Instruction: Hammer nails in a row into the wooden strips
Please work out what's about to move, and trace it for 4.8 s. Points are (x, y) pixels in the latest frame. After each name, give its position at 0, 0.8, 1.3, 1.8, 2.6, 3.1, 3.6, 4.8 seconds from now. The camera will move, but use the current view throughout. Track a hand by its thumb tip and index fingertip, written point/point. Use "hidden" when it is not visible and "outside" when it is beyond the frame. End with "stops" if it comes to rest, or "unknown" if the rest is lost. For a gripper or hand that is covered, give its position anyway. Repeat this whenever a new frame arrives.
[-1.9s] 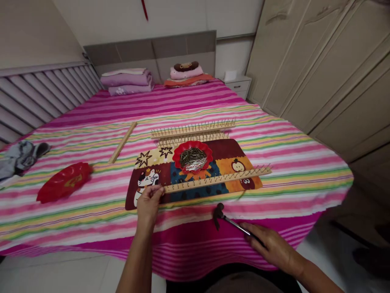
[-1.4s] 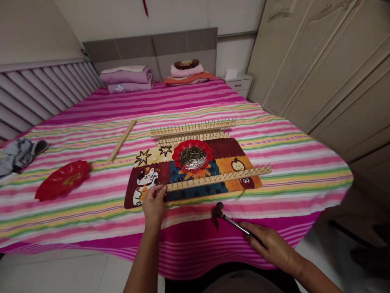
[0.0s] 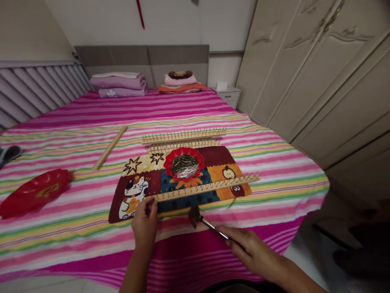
claw hammer with black grip: (216, 231) (231, 231) (231, 231) (231, 234) (230, 234) (214, 232) (173, 213) (221, 236)
left hand: (156, 201)/(155, 200) (178, 172)/(179, 174) (176, 172)/(179, 175) (154, 189)/(152, 183) (150, 197)/(147, 197) (151, 200)/(150, 199) stops
right hand: (229, 241)/(213, 227) (244, 240)/(228, 226) (243, 241)/(228, 227) (241, 242)/(227, 229) (241, 243)/(228, 230) (223, 240)/(212, 226) (172, 216)/(161, 205) (234, 246)/(216, 231)

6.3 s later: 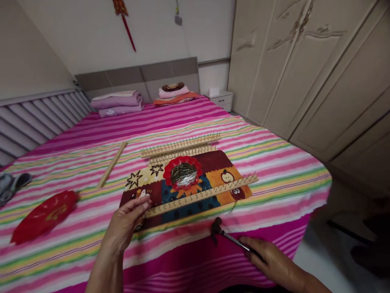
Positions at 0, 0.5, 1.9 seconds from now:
left hand: (150, 204)/(148, 197) (138, 217)/(136, 215) (146, 212)/(144, 215)

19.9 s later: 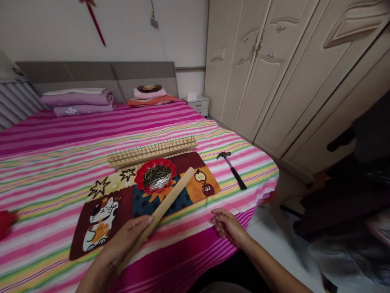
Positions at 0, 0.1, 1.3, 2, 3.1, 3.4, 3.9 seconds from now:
claw hammer with black grip: (233, 169) (233, 169) (233, 169) (233, 169) (232, 181) stops
bare wooden strip with dot marks: (160, 213) (156, 217) (149, 213) (150, 215) (157, 214) stops
left hand: (154, 219)/(154, 231) (148, 223)/(149, 233) (152, 215)/(155, 208) (152, 215)/(155, 209) (156, 208)/(154, 202) (166, 178)/(166, 180) (165, 177)/(166, 180)
right hand: (215, 217)/(213, 212) (214, 218)/(212, 213) (213, 216)/(212, 214) (217, 206)/(215, 206) (228, 174)/(229, 176) stops

